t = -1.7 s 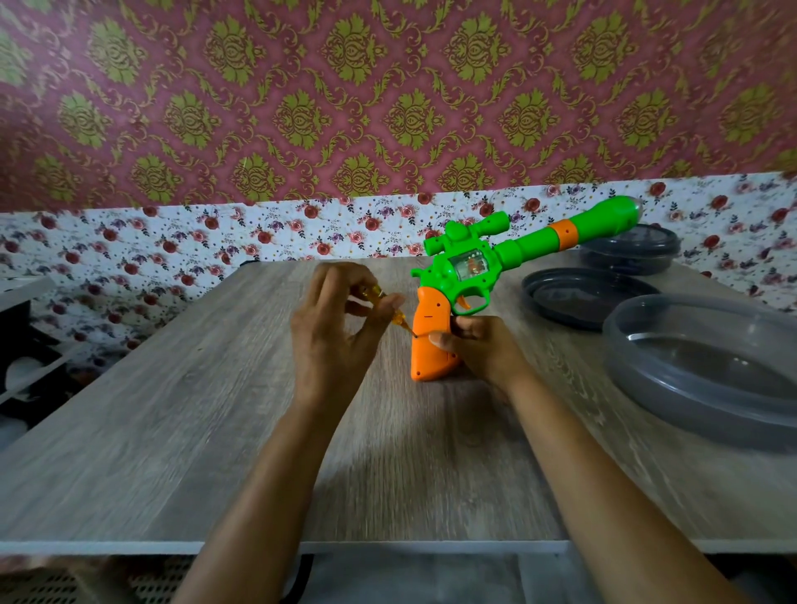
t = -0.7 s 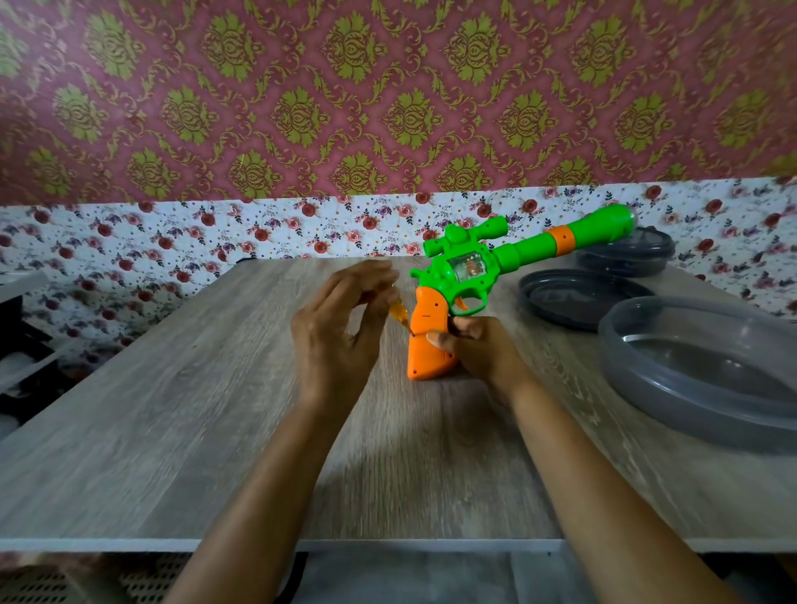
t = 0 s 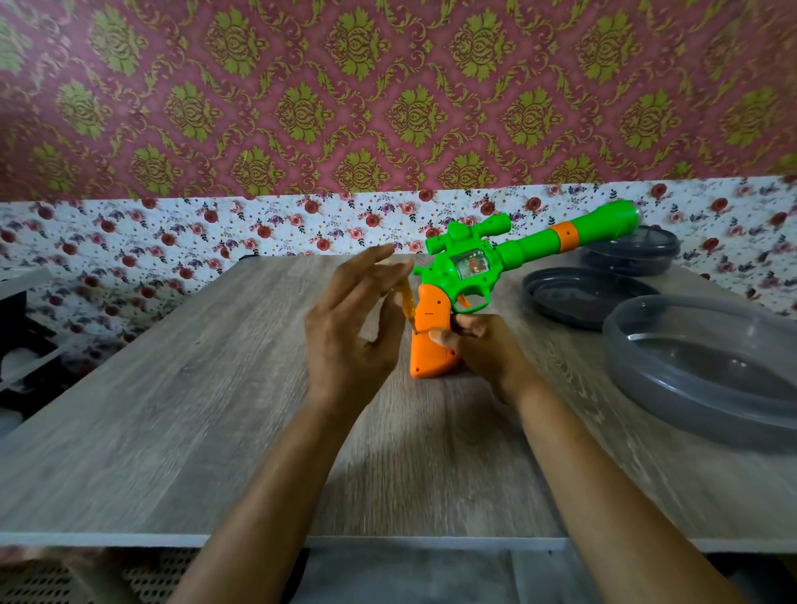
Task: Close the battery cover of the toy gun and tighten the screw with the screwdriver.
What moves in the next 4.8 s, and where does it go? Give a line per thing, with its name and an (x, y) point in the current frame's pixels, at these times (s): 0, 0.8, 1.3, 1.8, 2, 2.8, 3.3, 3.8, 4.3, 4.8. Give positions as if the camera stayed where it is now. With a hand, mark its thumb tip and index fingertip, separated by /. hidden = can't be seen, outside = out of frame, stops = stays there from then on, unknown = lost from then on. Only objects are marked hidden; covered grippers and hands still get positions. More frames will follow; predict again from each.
left hand: (392, 286)/(402, 259) (387, 282)/(391, 253) (385, 283)/(390, 251) (390, 285)/(400, 258) (402, 287)/(398, 271) (399, 285)/(401, 265) (408, 289)/(408, 273) (402, 284)/(400, 269) stops

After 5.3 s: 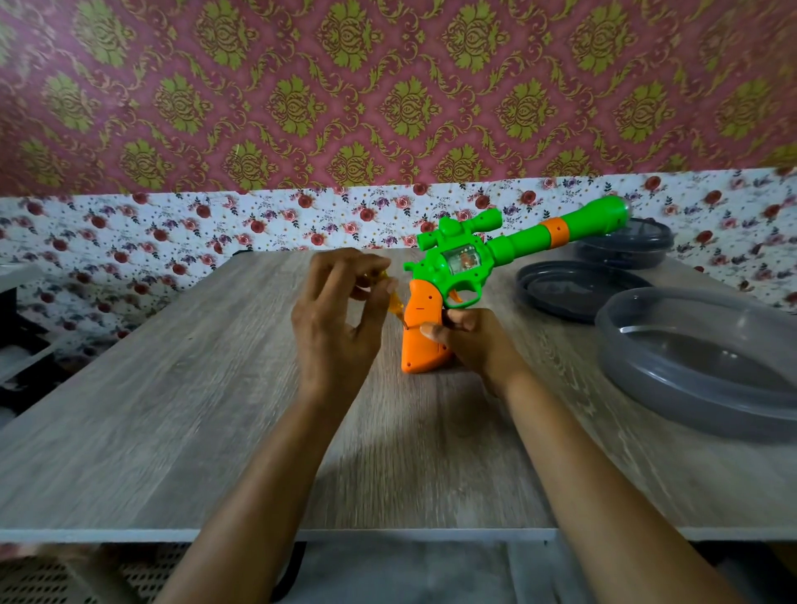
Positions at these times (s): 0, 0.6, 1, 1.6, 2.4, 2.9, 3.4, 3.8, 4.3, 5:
left hand: (383, 276)/(378, 258) (374, 273)/(376, 240) (384, 273)/(384, 245) (381, 275)/(394, 247) (387, 276)/(390, 255) (377, 277)/(387, 256) (375, 274)/(389, 253) (383, 279)/(383, 250) (382, 276)/(391, 247) (378, 276)/(395, 253)

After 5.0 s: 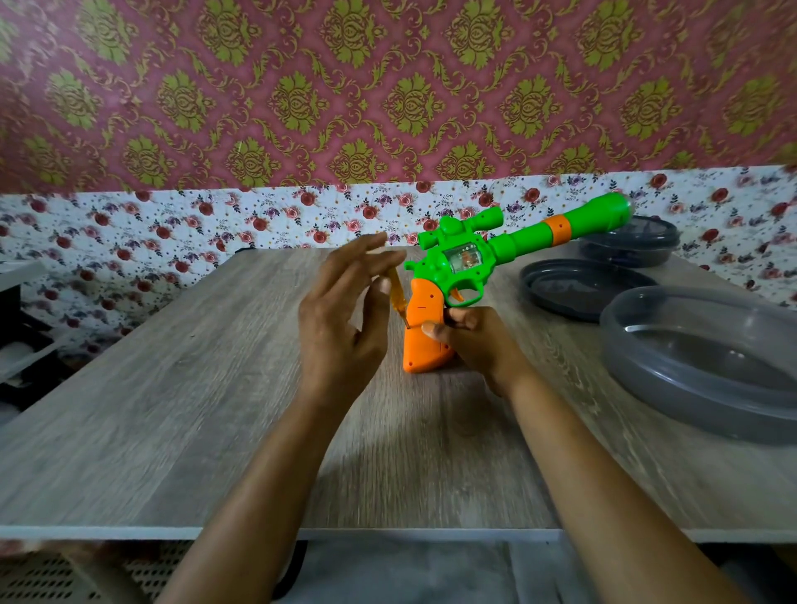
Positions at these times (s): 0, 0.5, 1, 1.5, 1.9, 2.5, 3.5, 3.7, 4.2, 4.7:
green and orange toy gun: (477, 255) (477, 256) (477, 256) (475, 255) (475, 255) (474, 255) (472, 255) (473, 256) (473, 256) (462, 261)
small yellow screwdriver: (396, 294) (392, 294) (390, 293) (393, 294) (393, 297) (391, 293) (392, 295) (388, 293) (389, 293) (374, 308)
left hand: (381, 273)/(398, 250) (374, 273)/(388, 243) (370, 268)/(381, 237) (372, 268)/(383, 238) (384, 270)/(380, 240) (379, 269)/(381, 232) (380, 273)/(369, 224) (375, 272)/(377, 242) (372, 269)/(377, 236) (320, 269)/(337, 246)

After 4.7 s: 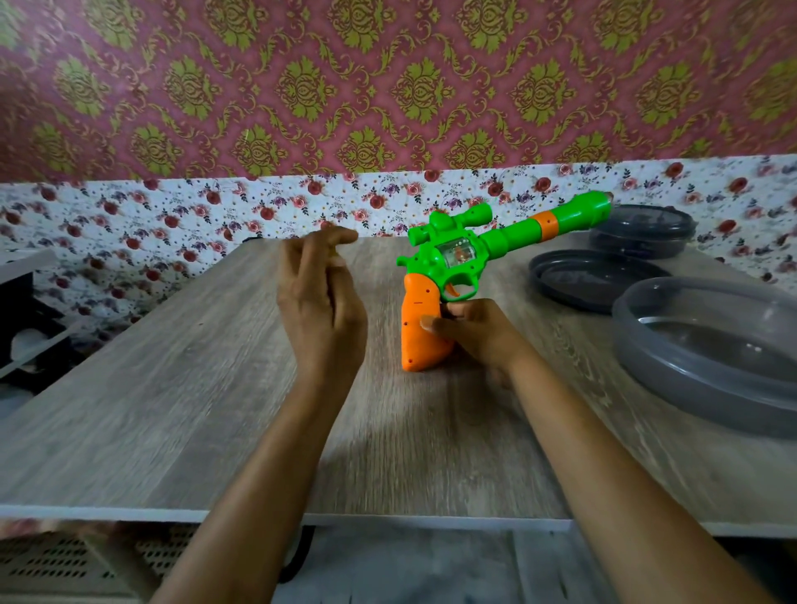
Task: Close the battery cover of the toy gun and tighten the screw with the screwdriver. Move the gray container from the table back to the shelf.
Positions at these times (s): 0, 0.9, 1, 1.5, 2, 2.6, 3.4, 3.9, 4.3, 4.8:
green and orange toy gun: (471, 250) (421, 290) (420, 291) (419, 292) (332, 291) (276, 287) stops
small yellow screwdriver: (382, 297) (362, 317) (362, 318) (378, 327) (280, 329) (216, 323) (535, 293) (511, 302) (522, 185) (462, 317)
dark gray round lid: (598, 281) (598, 281) (598, 281) (598, 281) (598, 281) (598, 281) (598, 281) (585, 272) (590, 162) (575, 289)
large translucent gray container: (716, 354) (716, 354) (716, 354) (716, 354) (716, 354) (716, 354) (716, 354) outside (726, 331) (716, 357)
left hand: (328, 256)/(345, 233) (378, 314)/(376, 297) (377, 317)/(376, 300) (415, 329)/(390, 301) (315, 330)/(294, 305) (250, 326)/(234, 298) (539, 304)/(537, 302) (552, 290)/(551, 294) (552, 167)/(539, 163) (490, 267)/(492, 275)
right hand: (421, 321)/(414, 312) (394, 330)/(404, 348) (395, 337)/(413, 358) (418, 343)/(426, 291) (325, 331)/(333, 287) (275, 325)/(289, 285) outside outside (730, 325)/(778, 307) (722, 314)/(761, 307)

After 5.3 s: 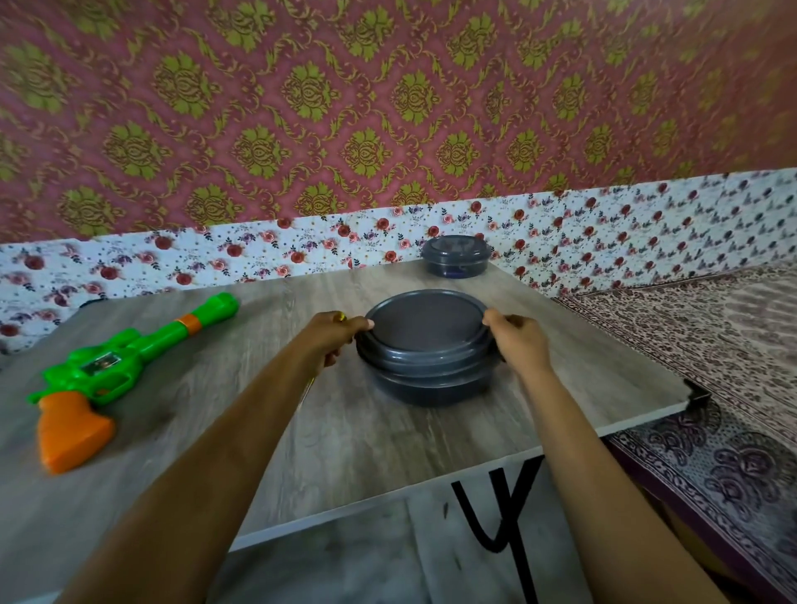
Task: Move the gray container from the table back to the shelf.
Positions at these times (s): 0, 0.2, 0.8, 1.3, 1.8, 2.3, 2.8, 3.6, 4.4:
small yellow screwdriver: (320, 361) (326, 367) (330, 360) (327, 366) (325, 372) (322, 379) (335, 382) (260, 343) (251, 299)
dark gray round lid: (427, 326) (429, 328) (428, 330) (427, 328) (426, 328) (428, 326) (428, 326) (315, 291) (312, 253)
large translucent gray container: (428, 370) (429, 371) (429, 373) (429, 371) (428, 374) (429, 371) (431, 370) (329, 333) (320, 325)
left hand: (371, 319)/(358, 333) (376, 319)/(368, 333) (376, 323)/(364, 330) (377, 295)/(369, 323) (385, 297)/(377, 312) (394, 322)/(377, 341) (387, 319)/(372, 344) (276, 288)/(271, 303) (268, 247)/(258, 271)
right hand: (484, 312)/(485, 335) (484, 317)/(486, 329) (484, 323)/(487, 334) (474, 289)/(484, 313) (465, 300)/(471, 314) (460, 325)/(472, 332) (461, 325)/(473, 327) (343, 283)/(355, 290) (384, 232)/(386, 244)

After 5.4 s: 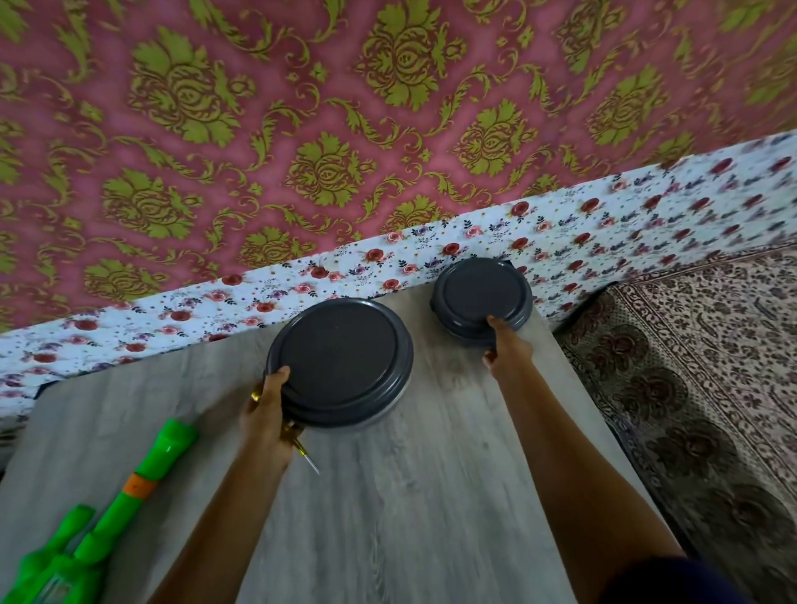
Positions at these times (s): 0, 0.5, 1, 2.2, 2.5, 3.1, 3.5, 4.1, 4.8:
small yellow screwdriver: (288, 435) (252, 461) (62, 564) outside outside outside outside outside outside
dark gray round lid: (339, 357) (305, 372) (126, 442) outside outside outside outside outside outside
large translucent gray container: (342, 394) (313, 413) (142, 491) outside outside outside outside outside outside
small gray lidded container: (481, 300) (462, 323) (319, 400) outside outside outside outside stops
left hand: (292, 368)/(288, 375) (248, 389)/(246, 392) (46, 473)/(56, 475) outside outside outside outside outside outside
right hand: (484, 314)/(495, 335) (471, 337)/(486, 347) (325, 427)/(342, 435) outside outside outside outside outside outside

